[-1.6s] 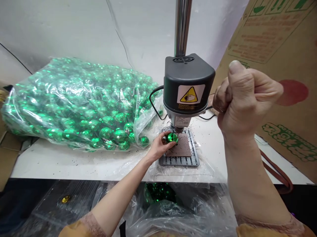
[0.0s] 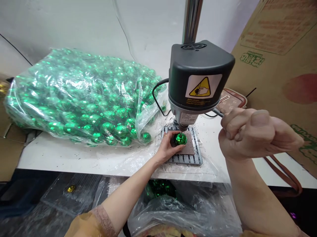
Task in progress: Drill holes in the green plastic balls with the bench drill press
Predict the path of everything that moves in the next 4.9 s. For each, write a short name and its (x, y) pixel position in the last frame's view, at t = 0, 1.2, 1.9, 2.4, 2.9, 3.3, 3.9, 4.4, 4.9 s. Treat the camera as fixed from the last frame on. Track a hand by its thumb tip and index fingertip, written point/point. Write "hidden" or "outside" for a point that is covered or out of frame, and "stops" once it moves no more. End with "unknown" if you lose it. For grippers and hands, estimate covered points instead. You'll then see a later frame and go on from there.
shiny green plastic ball: (146, 138) (146, 138) (146, 138) (145, 140) (144, 138) (143, 136) (151, 138) (157, 140) (169, 135)
drill press feed lever: (220, 114) (221, 111) (222, 106) stops
left hand: (185, 145)/(179, 133) (186, 145)/(180, 133) (167, 163)/(169, 154) (141, 133)/(146, 133) unknown
right hand: (249, 114)/(246, 135) (247, 93)/(237, 128) (256, 58)/(246, 107) (259, 51)/(243, 102) (256, 54)/(259, 110) (253, 57)/(255, 111) (254, 57)/(255, 111) (252, 59)/(250, 111) (255, 63)/(243, 110)

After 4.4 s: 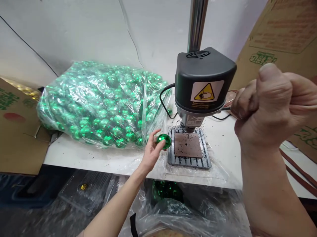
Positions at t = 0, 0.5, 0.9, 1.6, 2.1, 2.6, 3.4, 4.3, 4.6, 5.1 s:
shiny green plastic ball: (164, 142) (176, 137) (183, 137) (188, 141) (188, 142) (188, 141) (188, 141) (184, 189) hidden hidden
drill press feed lever: (229, 109) (229, 109) (229, 109) (229, 109) (226, 115) (226, 117) (225, 120) (227, 109) stops
left hand: (165, 139)/(161, 135) (176, 135)/(171, 131) (184, 136)/(179, 130) (192, 148)/(185, 135) (192, 148)/(186, 136) (193, 148)/(186, 136) (193, 148)/(186, 136) (190, 205)/(188, 185) (181, 175)/(183, 172) (153, 119)/(154, 115)
right hand: (253, 65)/(256, 113) (257, 69)/(249, 112) (264, 69)/(245, 111) (261, 70)/(249, 113) (254, 104)/(250, 135) unknown

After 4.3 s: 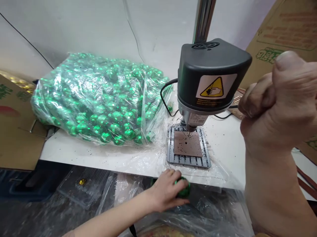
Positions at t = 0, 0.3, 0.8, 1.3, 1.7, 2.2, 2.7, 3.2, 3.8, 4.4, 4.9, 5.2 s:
shiny green plastic ball: hidden hidden hidden hidden hidden (155, 118) (157, 130) (156, 126) (158, 131) (170, 133) (179, 134) (182, 135)
left hand: (188, 203)/(187, 184) (179, 174)/(182, 170) (153, 116)/(154, 112) (162, 118)/(163, 113) (155, 109)/(158, 99) (152, 128)/(152, 117) (155, 138)/(156, 134) (158, 132)/(161, 125) (159, 136)/(163, 130) (167, 125)/(165, 124) (184, 136)/(172, 131) (187, 139)/(175, 132)
right hand: (273, 53)/(273, 106) (273, 56)/(281, 107) unknown

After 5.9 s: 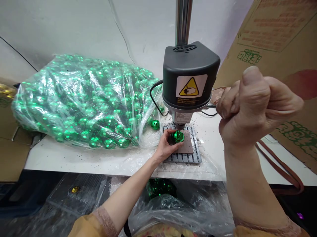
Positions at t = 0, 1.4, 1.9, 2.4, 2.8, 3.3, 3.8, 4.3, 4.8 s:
shiny green plastic ball: (178, 137) (180, 139) (180, 138) (180, 138) (175, 158) hidden hidden hidden hidden
shiny green plastic ball: (155, 125) (155, 125) (155, 125) (155, 125) (155, 125) (152, 123) (164, 131) (173, 135) (179, 137)
drill press feed lever: (214, 107) (212, 113) (211, 115) (212, 110) (213, 104) stops
left hand: (185, 142)/(175, 132) (185, 144)/(177, 133) (185, 144)/(177, 134) (185, 145)/(178, 134) (183, 168)/(175, 156) (155, 132)/(161, 126) (171, 131)/(164, 124) (174, 136)/(171, 128) (184, 144)/(177, 132)
right hand: (246, 72)/(229, 115) (235, 112)/(234, 133) (225, 123)/(230, 142) unknown

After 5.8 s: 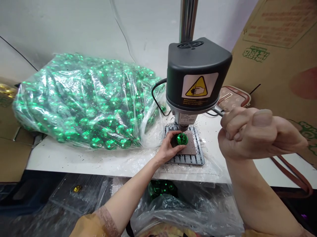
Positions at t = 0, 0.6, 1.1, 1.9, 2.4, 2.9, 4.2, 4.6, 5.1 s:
shiny green plastic ball: (182, 139) (182, 139) (182, 139) (169, 197) hidden hidden hidden hidden hidden
shiny green plastic ball: hidden hidden hidden hidden hidden (149, 108) (173, 134) (177, 136) (179, 136)
drill press feed lever: (219, 113) (219, 115) (217, 117) (223, 105) stops
left hand: (187, 146)/(180, 133) (187, 146)/(180, 134) (186, 146)/(180, 133) (179, 217)/(177, 197) unknown
right hand: (246, 112)/(240, 135) (234, 122)/(242, 144) (227, 132)/(240, 152) (249, 59)/(243, 105) (252, 55)/(246, 107) (255, 59)/(241, 107) (262, 59)/(243, 110) (264, 62)/(240, 110) (252, 49)/(246, 101)

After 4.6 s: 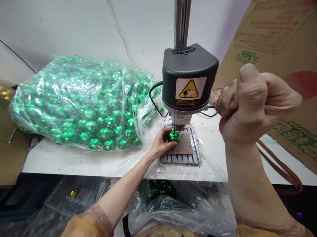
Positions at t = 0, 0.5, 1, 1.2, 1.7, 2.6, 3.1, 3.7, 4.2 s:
shiny green plastic ball: (174, 136) (176, 137) (179, 139) (179, 139) (179, 139) (179, 139) (179, 139) (175, 148) hidden
drill press feed lever: (214, 107) (214, 105) (214, 102) (214, 106) (213, 112) (211, 115) (211, 117) (214, 104) (213, 104)
left hand: (179, 143)/(171, 131) (181, 145)/(174, 132) (184, 145)/(178, 133) (185, 145)/(177, 134) (185, 145)/(177, 134) (184, 146)/(177, 135) (185, 145)/(177, 134) (181, 154)/(173, 144) (161, 148)/(167, 147)
right hand: (244, 68)/(229, 111) (235, 57)/(233, 102) (234, 45)/(233, 93) (236, 64)/(233, 108) (236, 103)/(231, 132) (220, 125)/(232, 143) (214, 131)/(227, 149) (229, 59)/(236, 99) (237, 58)/(235, 101)

